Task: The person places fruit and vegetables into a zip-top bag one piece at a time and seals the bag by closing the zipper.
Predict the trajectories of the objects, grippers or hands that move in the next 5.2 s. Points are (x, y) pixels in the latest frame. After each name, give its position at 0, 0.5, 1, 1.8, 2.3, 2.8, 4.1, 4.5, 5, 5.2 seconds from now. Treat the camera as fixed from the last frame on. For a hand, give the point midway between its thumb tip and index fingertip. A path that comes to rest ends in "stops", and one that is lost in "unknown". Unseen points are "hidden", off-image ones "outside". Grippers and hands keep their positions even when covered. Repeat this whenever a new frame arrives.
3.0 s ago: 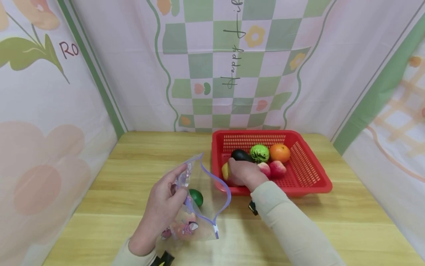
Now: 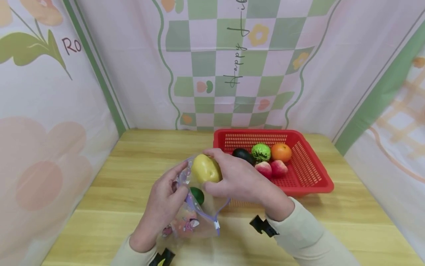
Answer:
yellow potato: (206, 170) (201, 175) (198, 176) (202, 198) stops
right hand: (213, 169) (209, 174) (207, 174) (208, 170) (216, 164) (245, 144) (259, 178) stops

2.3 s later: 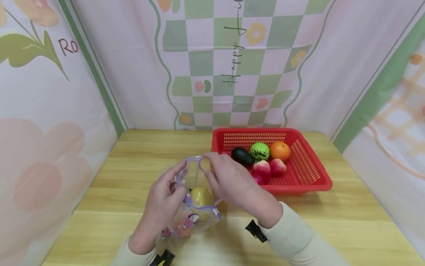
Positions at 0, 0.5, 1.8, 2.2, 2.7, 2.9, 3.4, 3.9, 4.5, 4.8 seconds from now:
small dark red apple: (258, 180) (258, 180) hidden hidden hidden hidden (243, 163) (234, 158) (223, 162) (216, 168)
right hand: (214, 164) (243, 142) (258, 177) (259, 182) (259, 182) (257, 180) (251, 166) (241, 159) (227, 161) (221, 167)

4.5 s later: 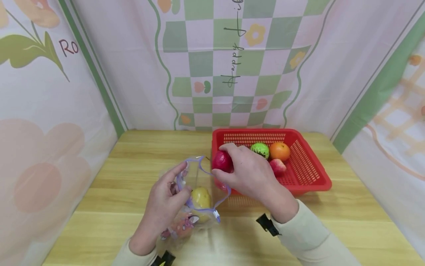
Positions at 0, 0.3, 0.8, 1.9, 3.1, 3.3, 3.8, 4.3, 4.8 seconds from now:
small dark red apple: (222, 162) (216, 168) (208, 177) (194, 178) (187, 185) stops
right hand: (227, 161) (221, 167) (212, 178) (207, 177) (233, 162) (247, 153) (268, 158) (268, 164) (268, 169)

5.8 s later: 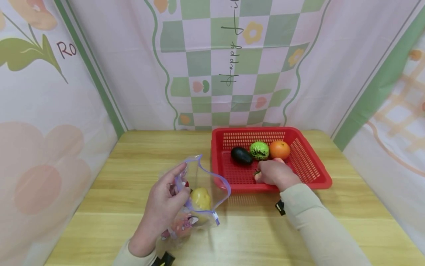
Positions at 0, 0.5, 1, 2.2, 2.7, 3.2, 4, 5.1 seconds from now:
red and cream strawberry: (258, 176) (258, 170) (253, 159) (218, 169) (205, 183) (200, 184) (197, 179) (193, 185)
right hand: (266, 178) (268, 170) (261, 161) (224, 168) (211, 180) (206, 182) (206, 176) (207, 182)

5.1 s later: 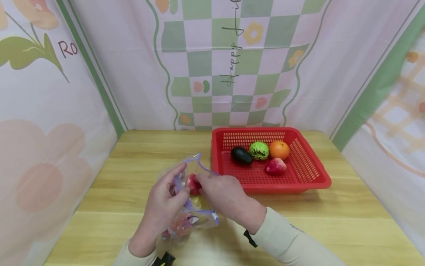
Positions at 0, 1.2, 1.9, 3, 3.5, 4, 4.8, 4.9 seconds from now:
dark avocado: (242, 155) (242, 155) (242, 155) (235, 154) (234, 160) (235, 165) (223, 141) (220, 141)
right hand: (208, 181) (248, 143) (249, 137) (246, 157) (244, 161) (247, 166) (231, 142) (228, 143)

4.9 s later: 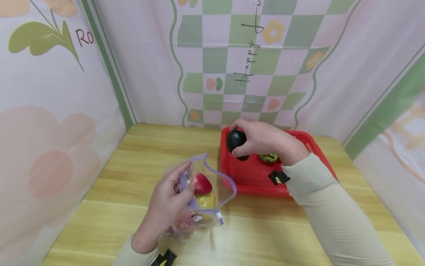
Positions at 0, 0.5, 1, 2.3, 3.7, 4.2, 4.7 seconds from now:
clear zip-top bag with purple zipper: (201, 198) (198, 203) (197, 207) (200, 200) (210, 198) stops
yellow potato: (207, 201) (207, 201) hidden (209, 202) (218, 206) stops
dark avocado: (238, 144) (212, 176) (206, 190) (197, 204) (199, 214) (195, 212) (195, 211)
left hand: (200, 175) (200, 174) (200, 175) (201, 173) (205, 162) stops
right hand: (241, 144) (217, 178) (214, 188) (236, 173) (276, 151) (269, 159) (266, 158)

